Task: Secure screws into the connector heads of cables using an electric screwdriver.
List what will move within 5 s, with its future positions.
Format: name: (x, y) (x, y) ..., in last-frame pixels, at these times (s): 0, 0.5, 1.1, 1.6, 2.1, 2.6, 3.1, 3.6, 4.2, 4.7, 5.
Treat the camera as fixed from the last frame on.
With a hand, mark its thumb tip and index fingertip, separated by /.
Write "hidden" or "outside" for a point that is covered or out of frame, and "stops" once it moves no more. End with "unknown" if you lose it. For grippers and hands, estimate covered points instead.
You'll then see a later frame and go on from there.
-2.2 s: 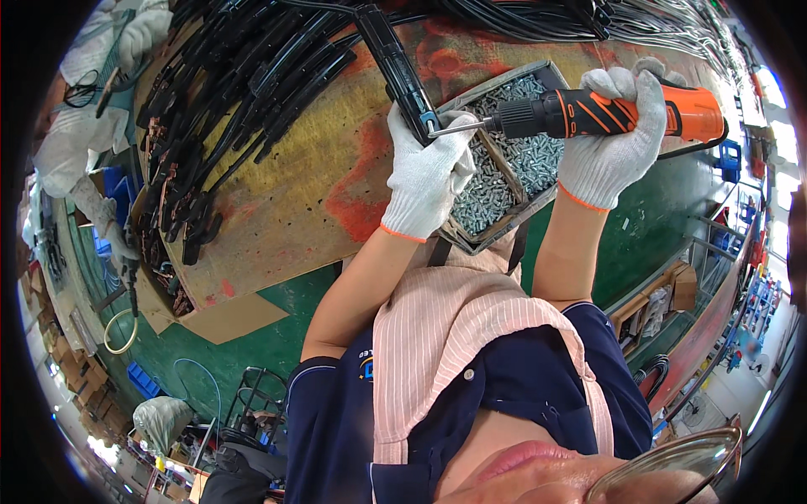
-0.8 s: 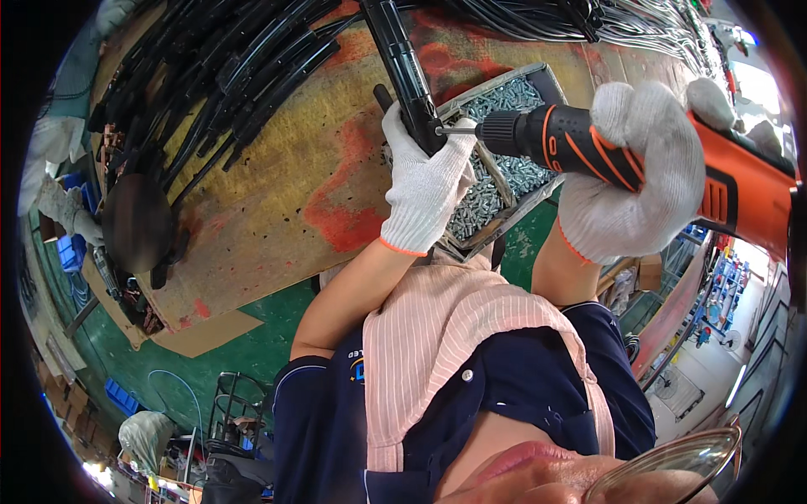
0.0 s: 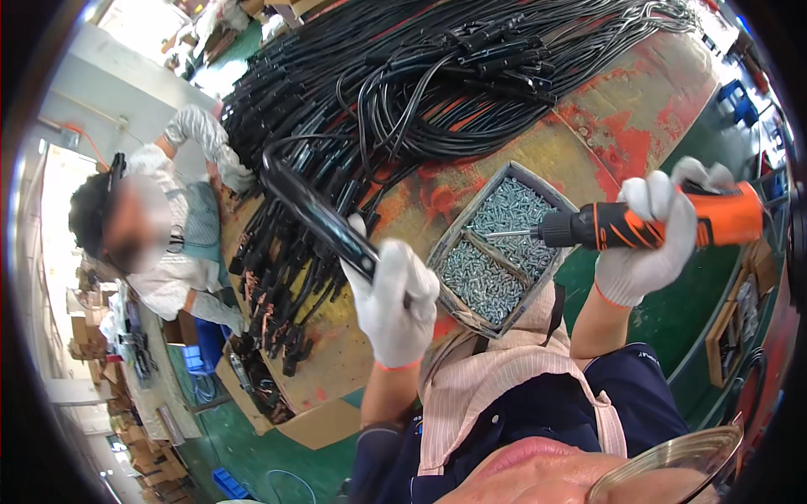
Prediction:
orange and black electric screwdriver: (649, 223) (570, 195) (516, 208) (507, 199) (507, 199) (507, 199) (507, 199) (507, 199) (507, 199) (507, 199) (527, 205)
black cable with clamp connector head: (343, 256) (343, 256) (343, 256) (355, 253) (383, 273) (329, 343) (333, 303) (432, 254) (422, 244) (404, 235) (372, 236)
left hand: (401, 241)/(368, 208) outside (275, 317)/(267, 311) (319, 359)/(308, 350) (316, 374)/(308, 368) (314, 387)/(305, 378) (293, 315)/(366, 287) (414, 256)/(383, 226) (422, 261)/(410, 245) (439, 239)/(416, 219) (405, 234)/(405, 248)
right hand: (669, 197)/(706, 167) (548, 187)/(576, 154) (509, 183)/(516, 147) (377, 235)/(356, 224) (399, 249)/(381, 235) (331, 298)/(303, 318) (314, 265)/(277, 253) (394, 147)/(394, 163) (379, 209)/(374, 197) (489, 188)/(506, 135) (519, 213)/(541, 167)

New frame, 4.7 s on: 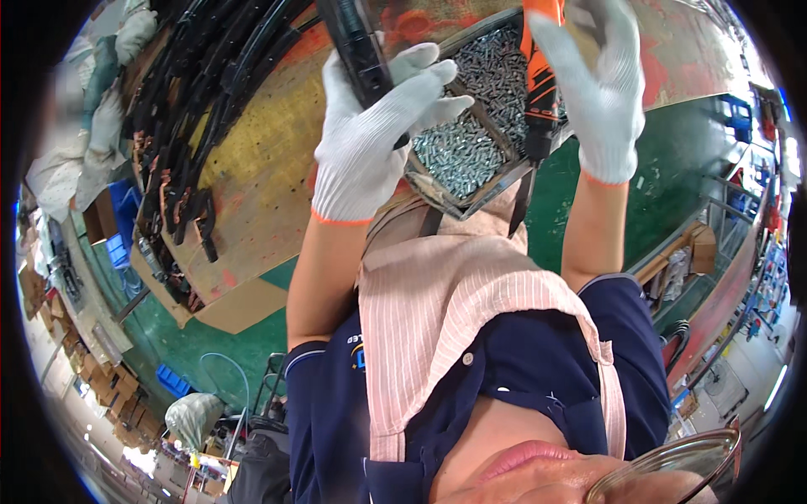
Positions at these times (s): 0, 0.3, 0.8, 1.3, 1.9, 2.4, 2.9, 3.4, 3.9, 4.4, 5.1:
orange and black electric screwdriver: (541, 69) (544, 68) (648, 111) (612, 142) (612, 124) (599, 76) (597, 87) (591, 102) (647, 94) (667, 117) (675, 136)
black cable with clamp connector head: (361, 57) (309, 56) (351, 59) (373, 63) (354, 53) (369, 65) (367, 64) (375, 56) (349, 53) (337, 45) (335, 43)
left hand: (421, 68)/(384, 38) (363, 56)/(358, 77) (380, 61)/(415, 97) (397, 57)/(398, 59) (361, 52)/(416, 82) (327, 73)/(403, 64) (331, 74)/(421, 83) (338, 74)/(428, 95) (371, 67)/(393, 72) (410, 76)/(370, 53) (407, 78)/(368, 51)
right hand: (533, 21)/outside (527, 73)/(569, 36) (703, 112)/(687, 59) (614, 136)/(617, 134) (653, 107)/(647, 109) (646, 51)/(631, 37) (646, 62)/(642, 61) (598, 63)/(628, 35) (683, 92)/(675, 88) (666, 95)/(665, 91) (686, 120)/(684, 112)

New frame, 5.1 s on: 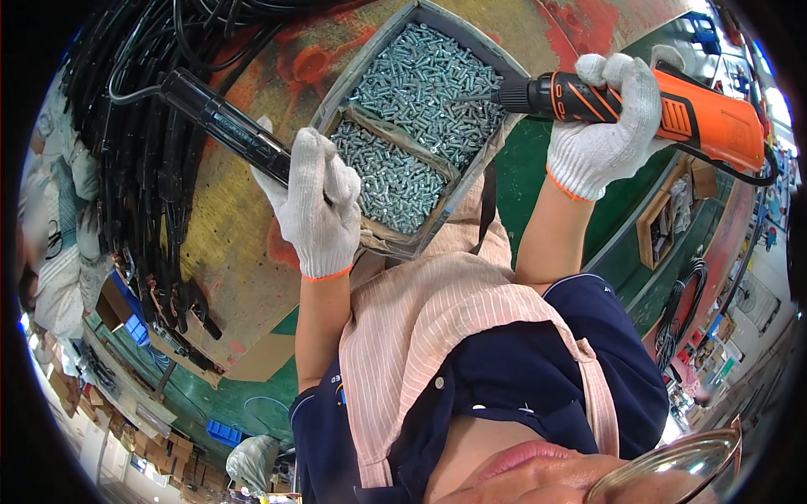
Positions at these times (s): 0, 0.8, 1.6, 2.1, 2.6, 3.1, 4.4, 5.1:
orange and black electric screwdriver: (630, 103) (633, 97) (496, 25) (475, 31) (362, 123) (330, 152) (595, 91) (533, 102)
black cable with clamp connector head: (233, 129) (235, 125) (252, 118) (254, 113) (276, 103) (269, 100) hidden hidden
left hand: (307, 142)/(268, 121) (318, 136)/(273, 121) (332, 133)/(285, 118) (339, 133)/(292, 117) (355, 132)/(303, 118) (343, 127)/(305, 116) (365, 129)/(322, 92) (355, 164)/(299, 129)
right hand: (641, 77)/(637, 65) (652, 67)/(656, 63) outside outside (313, 54)/outside (295, 78)/outside (621, 66)/(619, 40) (533, 70)/(528, 53)

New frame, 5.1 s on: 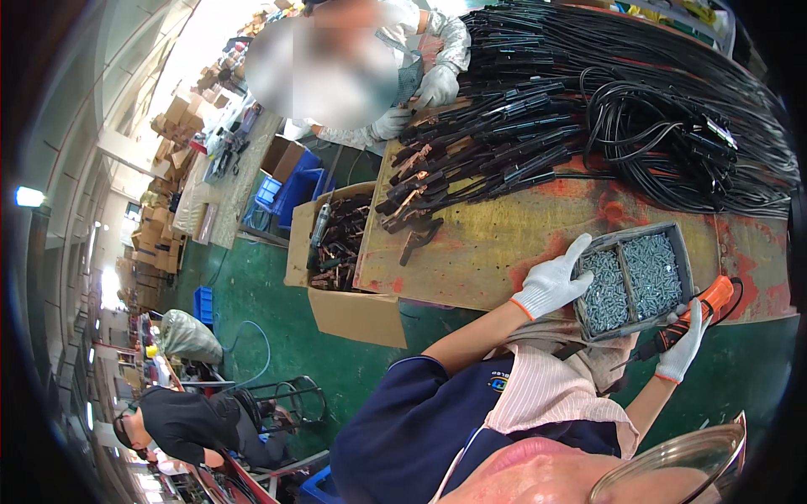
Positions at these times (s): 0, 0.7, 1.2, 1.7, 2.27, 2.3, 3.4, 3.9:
orange and black electric screwdriver: (687, 320) (683, 325) (687, 329) (667, 298) (616, 245) (616, 244) (627, 233) (627, 233)
gray two-compartment box of screws: (628, 280) (627, 282) (631, 286) (601, 263) (587, 269) stops
black cable with clamp connector head: hidden (531, 181) (531, 181) (531, 181) (531, 181) (531, 181) (516, 230) (453, 249)
left hand: (590, 280)/(583, 236) (587, 271)/(579, 235) (589, 270)/(584, 238) (556, 252)/(551, 225) (538, 248)/(530, 222) (527, 246)/(519, 225) (416, 276)/(410, 268) (405, 267)/(397, 253)
right hand: (698, 303)/(700, 295) (689, 311)/(695, 300) (695, 312)/(695, 310) (672, 282)/(676, 281) (610, 250)/(636, 200) (608, 246)/(631, 198) (540, 219)/(527, 195) (471, 259)/(465, 232)

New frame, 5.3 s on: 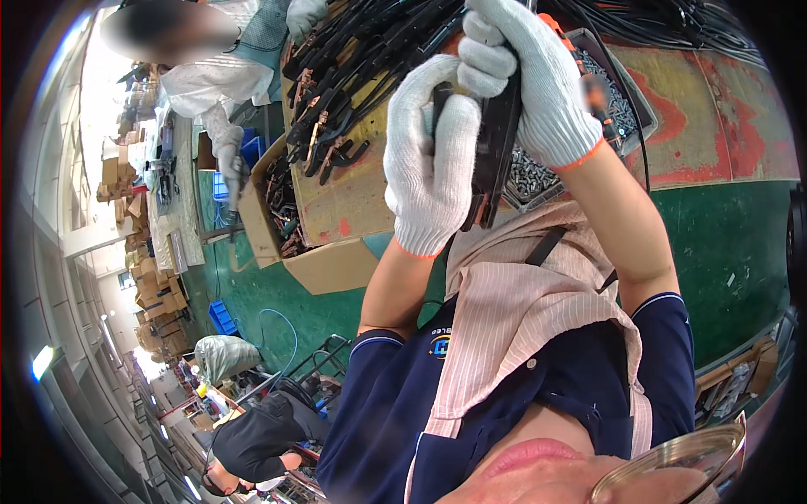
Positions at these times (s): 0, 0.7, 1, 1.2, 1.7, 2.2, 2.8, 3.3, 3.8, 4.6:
orange and black electric screwdriver: (593, 94) (593, 94) (584, 86) (578, 80) (601, 98) (713, 146) (673, 163) (681, 156) (677, 139) (648, 84)
black cable with clamp connector head: (498, 126) (493, 101) (390, 77) (423, 99) (419, 72) (438, 82) (450, 82) stops
left hand: (460, 104)/(442, 64) (490, 125)/(445, 69) (458, 118)/(428, 87) (451, 106)/(447, 104) (462, 86)/(457, 91) (486, 87)/(467, 81) (496, 82)/(489, 91) (483, 83)/(485, 90) (434, 94)/(480, 86) (430, 96)/(480, 82)
right hand: outside/(489, 10) outside (464, 46)/outside (565, 92)/(583, 52) (580, 96)/(599, 60) (763, 147)/(724, 78) (660, 138)/(661, 131) (694, 126)/(690, 126) (689, 100)/(687, 107) (649, 38)/(650, 37)

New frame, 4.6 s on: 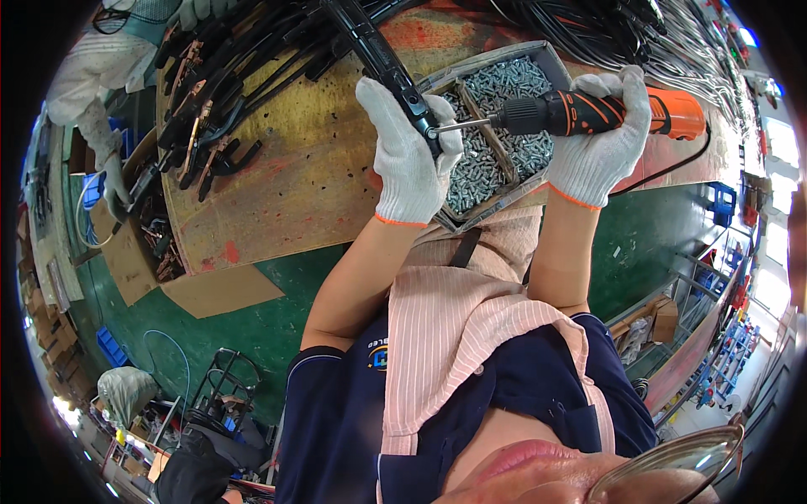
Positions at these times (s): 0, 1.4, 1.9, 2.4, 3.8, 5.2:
orange and black electric screwdriver: (605, 113) (694, 163) (666, 186) (653, 179) (615, 98) (686, 194)
black cable with clamp connector head: (385, 66) (383, 68) (375, 64) (376, 64) (392, 66) (401, 69)
left hand: (361, 86)/(419, 76) (437, 97)/(427, 89) (444, 103)/(399, 80) (444, 105)/(398, 81) (470, 117)/(411, 87) (467, 112)/(430, 97)
right hand: (636, 83)/(634, 80) (711, 157)/(717, 134) (682, 167)/(688, 164) (663, 155)/(683, 152) (654, 73)/(659, 62) (687, 180)/(739, 145)

